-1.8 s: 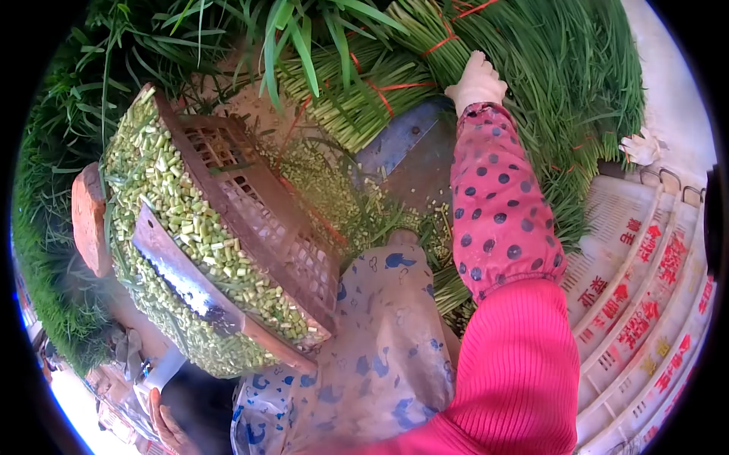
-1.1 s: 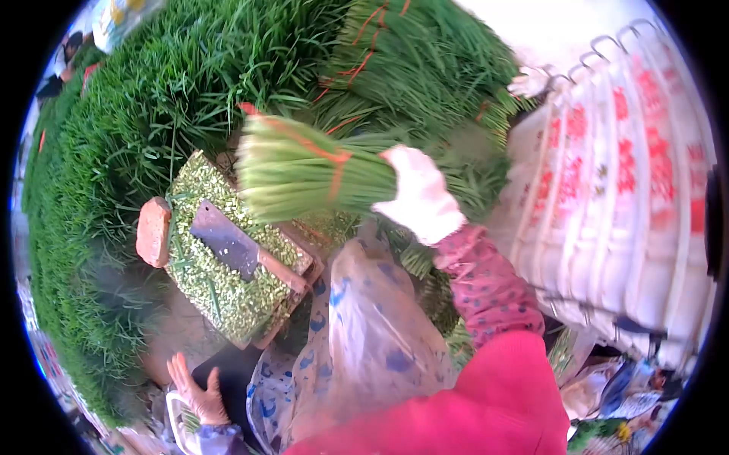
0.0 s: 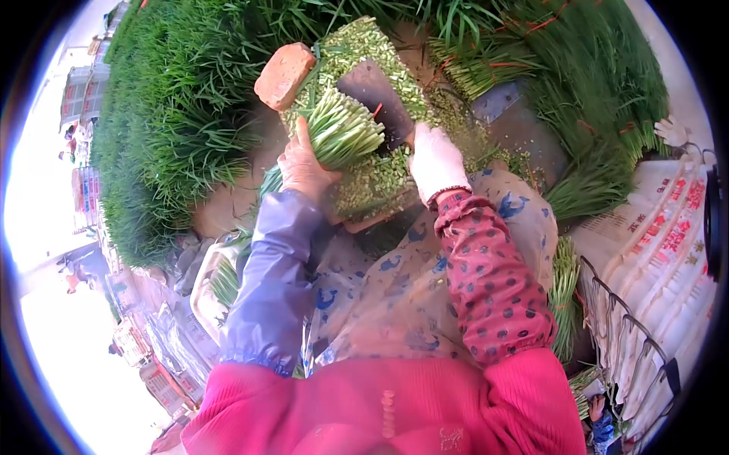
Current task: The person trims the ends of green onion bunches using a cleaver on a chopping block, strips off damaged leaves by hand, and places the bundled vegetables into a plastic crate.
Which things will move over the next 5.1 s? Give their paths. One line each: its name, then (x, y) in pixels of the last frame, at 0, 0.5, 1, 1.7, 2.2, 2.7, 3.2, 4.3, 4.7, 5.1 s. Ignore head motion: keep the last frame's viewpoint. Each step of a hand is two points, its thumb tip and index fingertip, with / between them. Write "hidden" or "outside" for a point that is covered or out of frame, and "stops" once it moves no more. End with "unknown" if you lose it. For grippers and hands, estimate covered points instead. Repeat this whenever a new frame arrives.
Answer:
green onion bunch tied with red band: (302, 154) (306, 146) (297, 149) (309, 142) (317, 141) (311, 138) (289, 158) (216, 300) (197, 295) (201, 293)
cleaver with wooden handle: (383, 105) (402, 84) (380, 158) (370, 112) (344, 88) (348, 85) (355, 89) (336, 134) stops
left hand: (338, 177)/(300, 117) (356, 151)/(311, 93) (346, 149)/(283, 100) (363, 142)/(329, 99) (361, 137)/(335, 114) (363, 148)/(323, 75) (319, 176)/(282, 133) (258, 285)/(173, 291) (242, 288)/(161, 300) (252, 290)/(170, 295)
right hand: (419, 152)/(426, 138) (416, 125)/(433, 116) (391, 196)/(404, 191) (405, 160)/(416, 148) (371, 125)/(385, 112) (376, 112)/(382, 110) (382, 120)/(397, 108) (107, 289)/(78, 290) (203, 363)/(182, 360) (210, 336)/(181, 320)

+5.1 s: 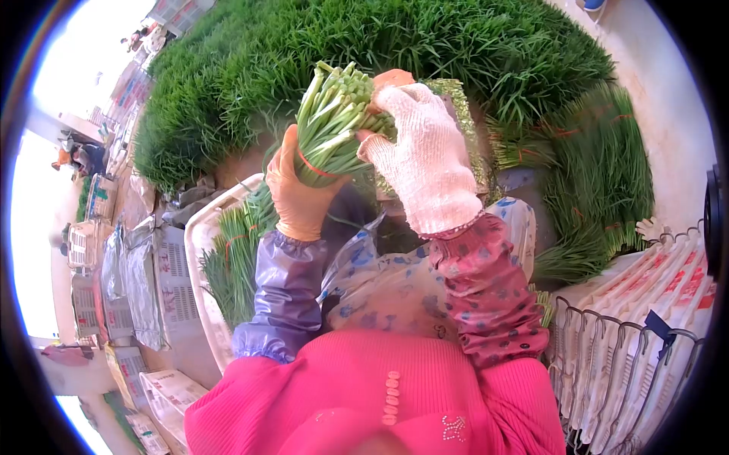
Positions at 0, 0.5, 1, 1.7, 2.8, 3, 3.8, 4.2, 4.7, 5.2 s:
green onion bunch tied with red band: (313, 148) (318, 153) (322, 156) (323, 172) (330, 209) (329, 211) (330, 219) (320, 219) (330, 211) (290, 178)
left hand: (347, 175)/(293, 128) (344, 177)/(300, 125) (346, 179)/(303, 126) (355, 185)/(322, 139) (362, 221)/(357, 180) (358, 220)/(360, 184) (347, 227)/(360, 199) (346, 229)/(365, 209) (337, 211)/(326, 185) (262, 180)/(270, 159)
right hand: (368, 138)/(381, 105) (380, 134)/(376, 116) (398, 137)/(405, 117) (453, 146)/(447, 135) (411, 215)/(400, 211) (401, 217)/(393, 212) (412, 211)/(403, 202) (383, 218)/(386, 211) (498, 174)/(491, 170) (396, 178)/(389, 164)

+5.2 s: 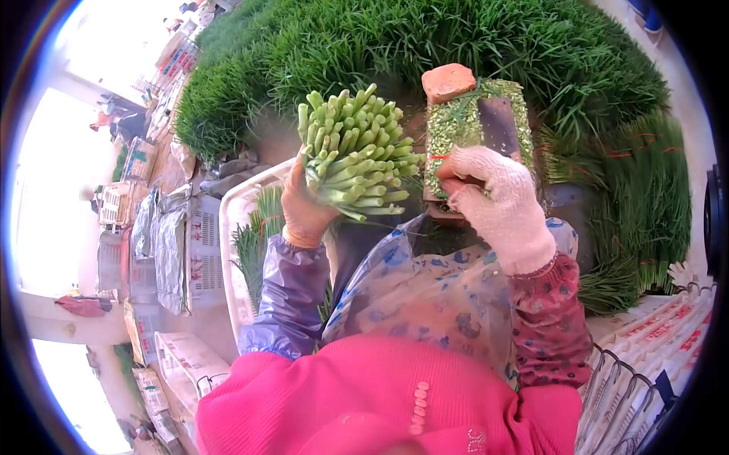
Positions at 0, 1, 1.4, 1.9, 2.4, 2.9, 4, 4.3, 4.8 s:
green onion bunch tied with red band: (336, 168) (338, 158) (336, 159) (348, 164) (370, 196) (378, 225) (342, 175) (363, 205) (369, 202)
left hand: (305, 168)/(316, 145) (353, 187)/(323, 135) (345, 185)/(324, 144) (325, 168)/(327, 142) (360, 195)/(355, 155) (305, 263)/(312, 241) (324, 171)/(342, 174) (353, 163)/(363, 163) (358, 172)/(370, 166)
right hand: (452, 190)/(446, 173) (390, 191)/(371, 168) (447, 155)/(454, 138) (435, 170)/(445, 155) (460, 153)/(444, 167) (429, 234)/(403, 223) (356, 189)/(365, 171) (418, 218)/(416, 200) (436, 239)/(429, 238)

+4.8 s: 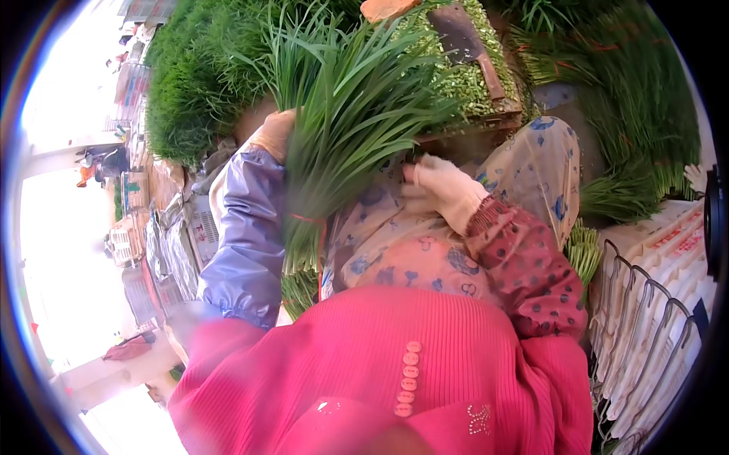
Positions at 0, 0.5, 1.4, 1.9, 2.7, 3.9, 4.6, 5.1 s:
left hand: (309, 122)/(321, 112) (321, 108)/(327, 104) (293, 115)/(310, 114) (301, 115)/(317, 114) (302, 120)/(302, 117) (307, 120)/(307, 111) (298, 116)/(304, 111) (299, 118)/(304, 112)
right hand: (409, 166)/(406, 168) (387, 116)/(392, 106) (386, 199)/(372, 164) (442, 173)/(446, 140) (374, 206)/(370, 178) (356, 210)/(368, 173) (332, 182)/(346, 149) (329, 167)/(343, 133)

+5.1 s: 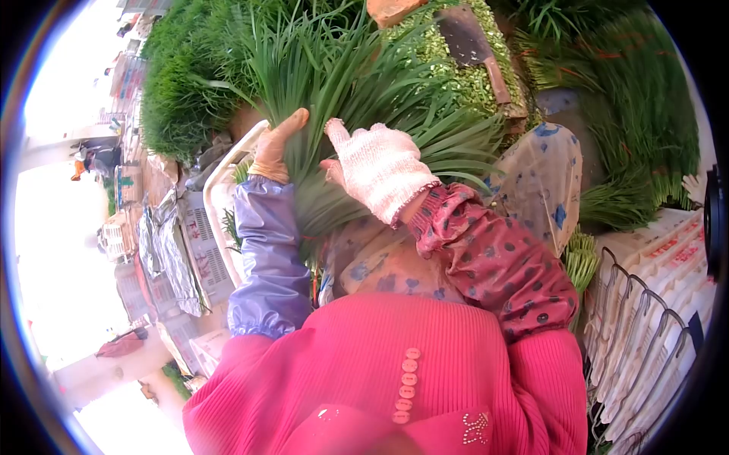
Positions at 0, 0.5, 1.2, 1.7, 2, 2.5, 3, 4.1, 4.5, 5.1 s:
green onion bunch tied with red band: (330, 154) (331, 155) (335, 152) (335, 153) (332, 152) (333, 145) (327, 144) (336, 148) (331, 152) (310, 168)
single damaged green onion leaf: hidden hidden hidden hidden hidden hidden hidden (375, 104) (387, 93) (372, 94)
left hand: (300, 116)/(306, 110) (314, 113)/(308, 107) (301, 113)/(296, 108) (296, 114)/(294, 109) (296, 115)/(294, 110) (310, 116)/(306, 110) (296, 115)/(296, 110) (303, 115)/(304, 109) (304, 115)/(305, 110) (300, 144)/(299, 137)
right hand: (332, 170)/(348, 134) (347, 124)/(350, 103) (360, 167)/(372, 153) (354, 153)/(375, 140) (358, 165)/(379, 152) (352, 159)/(344, 137) (347, 174)/(343, 155) (347, 122)/(345, 118) (352, 118)/(351, 122) (356, 105)/(349, 107)

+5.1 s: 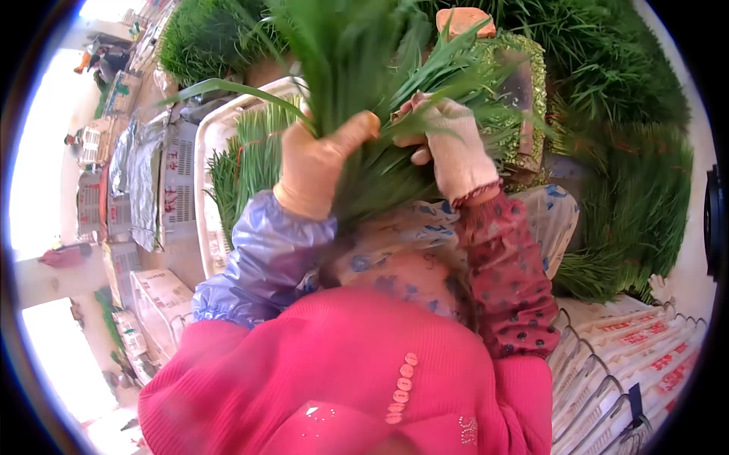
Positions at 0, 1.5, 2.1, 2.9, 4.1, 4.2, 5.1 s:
green onion bunch tied with red band: (359, 142) (414, 209) (397, 217) (360, 178) (362, 178) (367, 178) (372, 178)
single damaged green onion leaf: (439, 100) (203, 143) hidden hidden hidden hidden hidden
left hand: (362, 116)/(358, 107) (454, 257)/(451, 209) (388, 206)/(405, 154) (317, 163)/(305, 129) (378, 114)/(374, 62) (357, 136)/(363, 108) (258, 184)/(265, 184)
right hand: (421, 103)/(411, 102) (287, 148)/(284, 124) (464, 238)/(462, 208) (423, 181)/(413, 159) (430, 184)/(424, 156) (437, 184)/(432, 155) (432, 187)/(425, 159)

